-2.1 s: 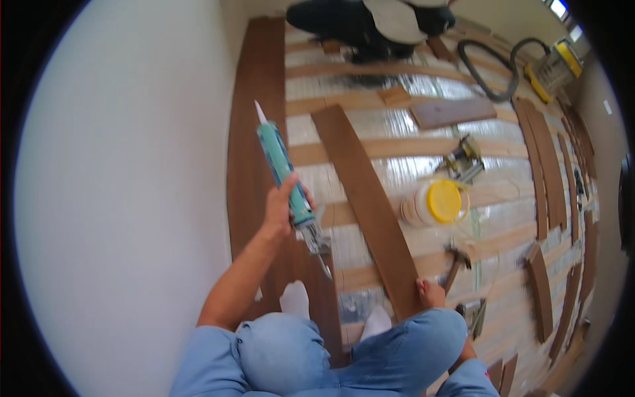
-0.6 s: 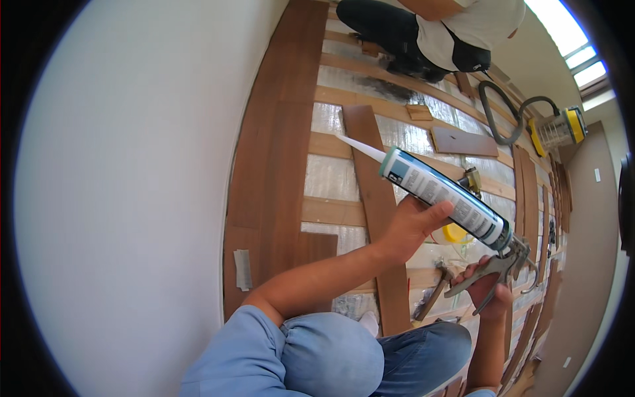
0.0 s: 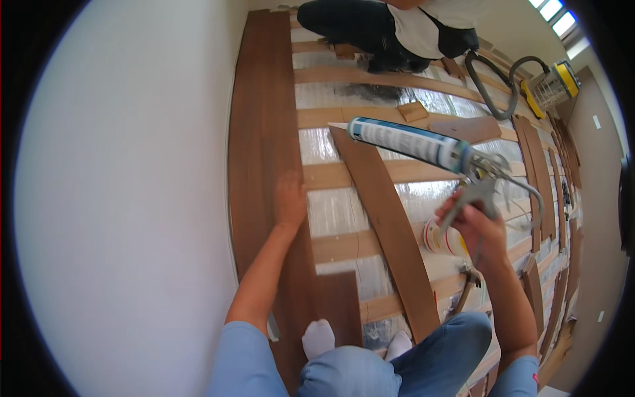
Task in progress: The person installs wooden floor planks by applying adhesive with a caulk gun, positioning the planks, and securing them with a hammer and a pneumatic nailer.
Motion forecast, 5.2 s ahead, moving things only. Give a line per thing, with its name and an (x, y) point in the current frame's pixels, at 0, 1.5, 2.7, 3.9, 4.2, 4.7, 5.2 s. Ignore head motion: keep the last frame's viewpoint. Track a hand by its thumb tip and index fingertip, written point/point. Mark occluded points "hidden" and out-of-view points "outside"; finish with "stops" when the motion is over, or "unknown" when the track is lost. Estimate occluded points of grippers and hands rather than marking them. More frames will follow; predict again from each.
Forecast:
caulk gun with teal cartridge: (437, 151) (335, 44) (380, 148) (404, 292) (400, 297) (408, 286) (413, 280)
left hand: (305, 187)/(298, 173) (283, 172)/(274, 156) (284, 162)/(275, 148) (291, 248)/(292, 246) (333, 278)/(350, 281) (339, 273)/(352, 273) (345, 273)/(359, 273)
right hand: (469, 209)/(457, 194) (335, 55)/(332, 60) (392, 180)/(392, 185) (425, 325)/(423, 322) (429, 333)/(429, 319) (475, 299)/(434, 302) (474, 288)/(440, 296)

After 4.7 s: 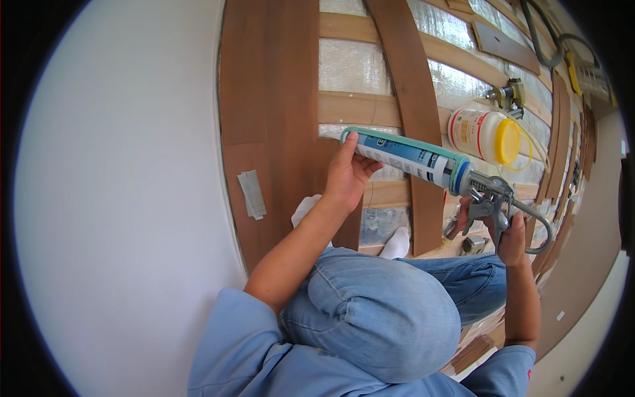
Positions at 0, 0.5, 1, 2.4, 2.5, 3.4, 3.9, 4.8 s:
caulk gun with teal cartridge: (439, 167) (445, 162) (466, 152) (505, 210) (500, 209) (507, 212) stops
long brown floor plank: (418, 99) (418, 99) (418, 99) (405, 117) (399, 117) (392, 27) (349, 7) (348, 41)
left hand: (350, 135)/(365, 138) (358, 135)/(374, 140) (382, 131)/(398, 139) (411, 159)/(402, 158) (405, 160)/(395, 154) (329, 43)/(320, 31) (306, 50)/(303, 36) (318, 67)/(329, 55)
right hand: (524, 210)/(466, 198) (527, 194)/(475, 193) (548, 182)/(494, 188) (487, 235)/(484, 225) (486, 241)/(476, 234) (431, 94)/(422, 110) (372, 47)/(372, 68) (364, 74)/(377, 90)

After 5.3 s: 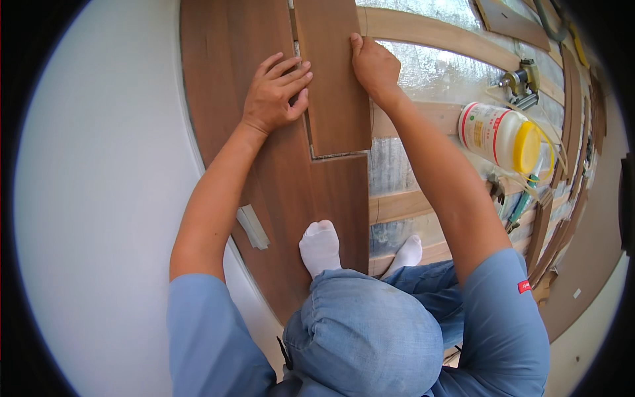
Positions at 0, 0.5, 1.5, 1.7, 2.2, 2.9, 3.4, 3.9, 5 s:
long brown floor plank: (329, 55) (331, 67) (334, 52) (329, 59) (337, 60) outside (333, 14) (335, 48) (335, 48)
claw hammer: (495, 193) (495, 193) (495, 193) (495, 193) (495, 193) (495, 193) (495, 193) (495, 193) (483, 205)
left hand: (302, 88)/(311, 75) (301, 97)/(310, 86) (311, 100)/(322, 87) (306, 98)/(315, 85) (312, 93)/(322, 80) (304, 94)/(314, 75) (308, 87)/(319, 72) (311, 75)/(325, 62) (293, 154)/(315, 151)
right hand: (353, 35)/(362, 51) (350, 41)/(360, 59) outside outside outside outside outside/(358, 2) (447, 214)/(449, 215) (471, 211)/(483, 204)

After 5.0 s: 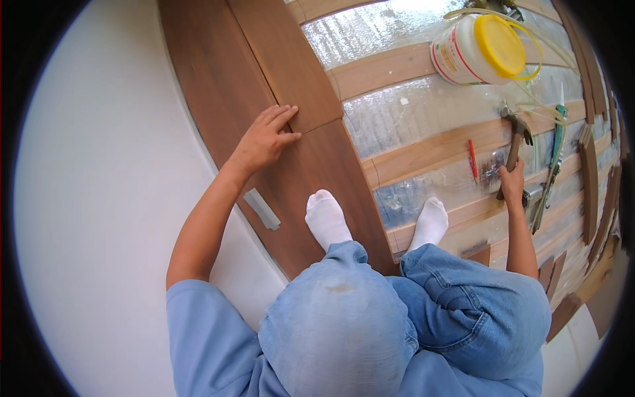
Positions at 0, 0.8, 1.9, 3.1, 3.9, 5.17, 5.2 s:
claw hammer: (513, 154) (464, 168) (362, 62) (354, 67) (358, 50) outside outside
left hand: (279, 135)/(298, 128) (290, 74)/(295, 56) (278, 66)/(282, 47) (276, 65)/(278, 47) (280, 53)/(279, 33) outside outside
right hand: (503, 165)/(515, 155) (455, 181)/(461, 169) (359, 67)/(364, 62) (351, 72)/(356, 66) (360, 60)/(362, 55) outside outside

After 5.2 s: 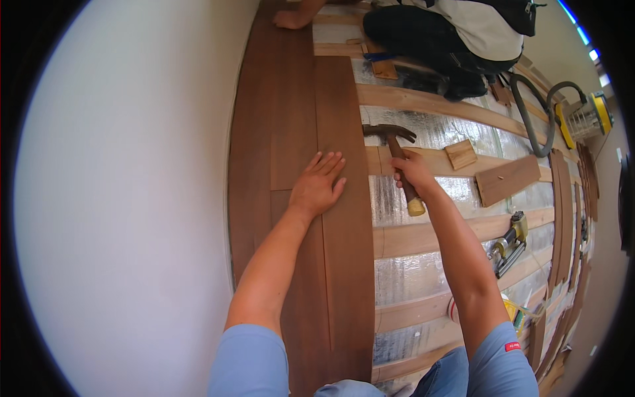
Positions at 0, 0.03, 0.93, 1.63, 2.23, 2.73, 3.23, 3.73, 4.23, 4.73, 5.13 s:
claw hammer: (399, 161) (401, 161) (411, 237) (413, 249) (417, 344) (401, 367) (409, 365) (402, 364) (429, 350) stops
left hand: (343, 179)/(343, 160) (342, 179)/(343, 160) (339, 164)/(339, 156) (343, 165)/(337, 151) (348, 222)/(336, 186) (348, 255)/(341, 223) unknown
right hand: (394, 159)/(395, 158) (394, 161)/(395, 160) (402, 234)/(406, 227) (406, 244)/(409, 241) (411, 333)/(416, 327) (395, 358)/(401, 350) (399, 359)/(405, 350) (395, 358)/(403, 347) (424, 344)/(433, 340) (420, 346)/(430, 342) (423, 350)/(430, 344)

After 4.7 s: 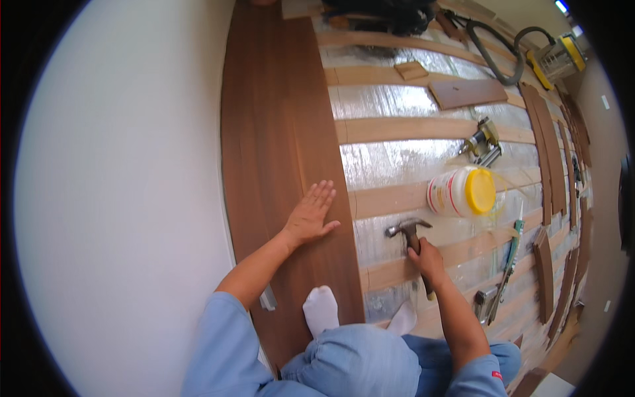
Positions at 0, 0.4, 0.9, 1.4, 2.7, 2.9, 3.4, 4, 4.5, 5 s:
silver pneumatic nailer: (484, 304) (484, 304) (484, 304) (485, 298) (449, 84) (409, 53) (404, 112) (397, 108) (390, 115) (404, 121)
left hand: (337, 221)/(331, 191) (372, 278)/(382, 260) (327, 252)/(334, 229) (302, 200)/(305, 186) (300, 148)/(300, 131) (297, 150)/(297, 132) (301, 154)/(302, 135) (302, 160)/(304, 142) (297, 158)/(297, 138) (305, 23)/(304, 21)
right hand: (410, 250)/(420, 247) (414, 256)/(421, 251) (468, 318)/(469, 322) (475, 307)/(480, 305) (441, 70)/(453, 87) (400, 42)/(406, 48) (396, 103)/(398, 108) (384, 101)/(386, 103) (376, 109)/(379, 113) (411, 120)/(411, 123)

